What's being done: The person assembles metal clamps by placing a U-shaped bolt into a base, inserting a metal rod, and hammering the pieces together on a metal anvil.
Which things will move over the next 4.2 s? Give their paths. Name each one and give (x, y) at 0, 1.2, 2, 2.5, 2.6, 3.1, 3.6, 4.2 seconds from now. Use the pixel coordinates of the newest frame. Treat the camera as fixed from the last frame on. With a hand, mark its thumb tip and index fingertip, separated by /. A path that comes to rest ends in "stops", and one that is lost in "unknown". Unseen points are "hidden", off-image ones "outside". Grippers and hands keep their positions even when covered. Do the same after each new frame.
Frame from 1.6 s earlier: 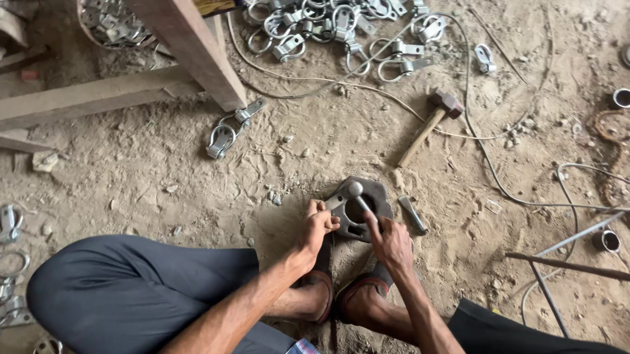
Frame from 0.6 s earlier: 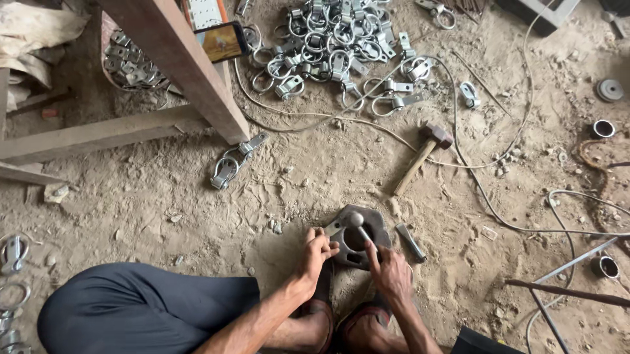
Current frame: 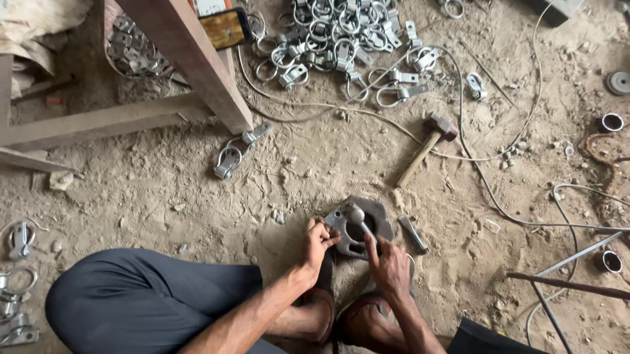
ball-peen hammer with metal handle: (365, 229) (366, 225) (370, 217) (368, 221) (364, 221) (368, 219) (372, 222) (373, 222)
right hand: (367, 237)/(375, 250) (368, 228)/(374, 243) (374, 224)/(374, 242) (369, 228)/(373, 245) (365, 227)/(374, 247) (371, 230)/(375, 249) (376, 228)/(393, 230) (376, 227)/(392, 227)

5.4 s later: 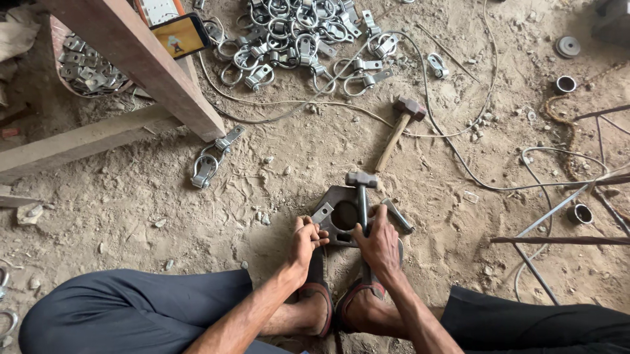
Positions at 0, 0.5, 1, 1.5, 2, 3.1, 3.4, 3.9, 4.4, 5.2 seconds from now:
ball-peen hammer with metal handle: (363, 205) (354, 213) stops
silver ring clamp with flat tab: (320, 214) (318, 213) (320, 215) (326, 215) (319, 215) (312, 220) (313, 223) (308, 230) (307, 228) hidden
left hand: (314, 234)/(313, 226) (311, 234)/(310, 225) (314, 233)/(313, 223) (317, 232)/(316, 222) (313, 224)/(313, 217) (316, 231)/(315, 219) (336, 229)/(325, 215) outside outside/(474, 336) (314, 242)/(340, 217)
right hand: (356, 227)/(372, 214) (350, 237)/(362, 229) (348, 249)/(355, 240) (332, 310)/(333, 293) (379, 268)/(387, 250) (320, 246)/(319, 207) (316, 249)/(318, 212) (319, 256)/(318, 210) (318, 254)/(320, 215) (318, 265)/(337, 217)

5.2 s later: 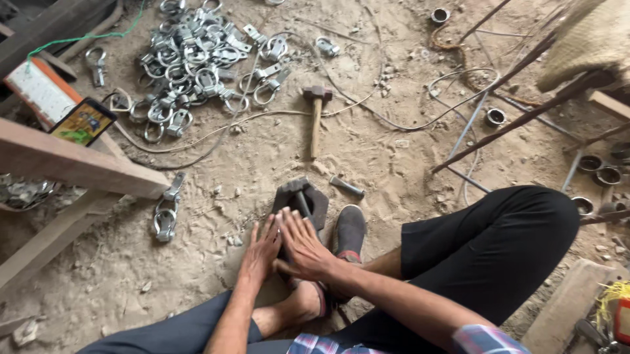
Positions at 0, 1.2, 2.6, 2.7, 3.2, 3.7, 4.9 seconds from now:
silver ring clamp with flat tab: hidden (276, 233) (275, 234) (275, 235) (273, 231) (270, 227) (268, 221)
left hand: (276, 247)/(288, 217) (277, 246)/(260, 217) (272, 254)/(260, 239) (273, 254)/(259, 240) (276, 235)/(268, 231) (275, 231)/(278, 234) (268, 229)/(271, 227)
right hand: (277, 266)/(277, 219) (289, 268)/(279, 236) (291, 261)/(273, 236) (291, 261)/(274, 235) (289, 259)/(279, 235) (296, 259)/(281, 232) (300, 260)/(280, 240)

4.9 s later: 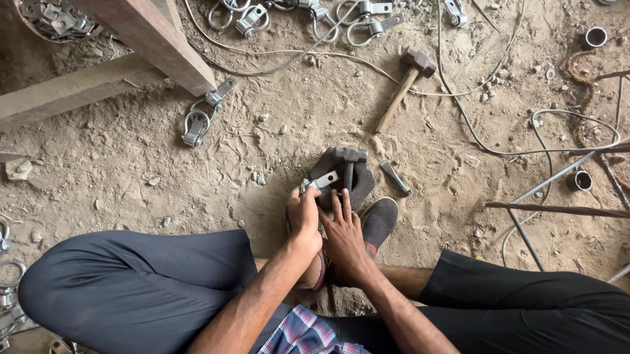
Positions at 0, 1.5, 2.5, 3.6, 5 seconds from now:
left hand: (314, 192)/(316, 189) (307, 190)/(305, 187) (296, 186)/(304, 191) (291, 185)/(302, 191) (288, 184)/(299, 193)
right hand: (330, 233)/(318, 205) (346, 200)/(361, 188) (358, 200)/(362, 206) (368, 190)/(369, 198) (359, 194)/(364, 205)

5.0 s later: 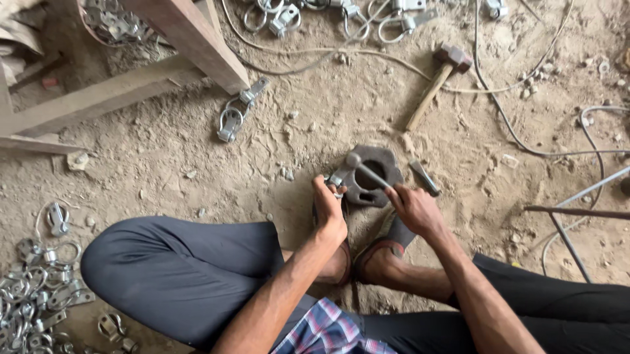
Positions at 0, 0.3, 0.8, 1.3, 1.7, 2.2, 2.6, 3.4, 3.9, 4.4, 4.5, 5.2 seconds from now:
ball-peen hammer with metal handle: (372, 176) (371, 175) (373, 177) (372, 178) (373, 178) (372, 180) (372, 180) (373, 174) (381, 170) (383, 168) (384, 169) (374, 169)
right hand: (390, 191)/(395, 203) (388, 191)/(392, 202) (386, 190)/(391, 203) (385, 192)/(389, 203) (386, 193)/(389, 204) (384, 192)/(388, 202) (384, 192)/(386, 201) (390, 188)/(395, 200) (395, 184)/(407, 192) (395, 183)/(403, 196) (395, 183)/(401, 197) (388, 182)/(393, 193)

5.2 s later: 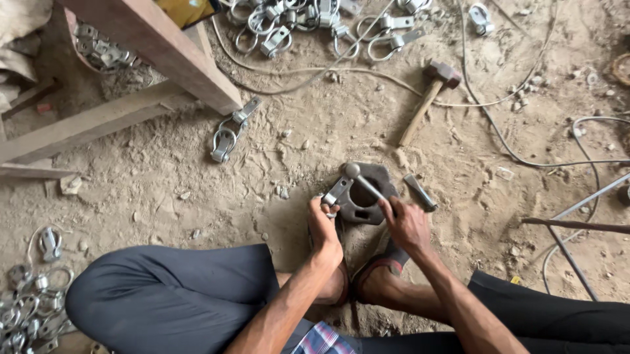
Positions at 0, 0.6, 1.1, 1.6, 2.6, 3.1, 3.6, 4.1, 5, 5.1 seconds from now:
ball-peen hammer with metal handle: (369, 187) (380, 182) (369, 179) (362, 189) (374, 183) (379, 189) (374, 191) (378, 190) (395, 186) (394, 186)
silver ring clamp with flat tab: (332, 198) (332, 195) (329, 194) (332, 197) (334, 198) (334, 198) (336, 201) (333, 194) (344, 183) (346, 181)
left hand: (317, 196)/(324, 204) (312, 197)/(323, 204) (310, 194)/(321, 203) (311, 192)/(323, 201) (314, 197)/(325, 196) (317, 198)/(326, 197) (318, 198)/(327, 198) (323, 198)/(322, 201) (356, 196)/(349, 190) (360, 197)/(354, 190)
right hand: (383, 201)/(390, 212) (390, 197)/(391, 207) (381, 195)/(387, 206) (375, 202)/(387, 213) (387, 197)/(394, 208) (387, 201)/(392, 209) (385, 201)/(393, 218) (391, 204)/(397, 217) (409, 199)/(414, 221) (409, 200)/(413, 222)

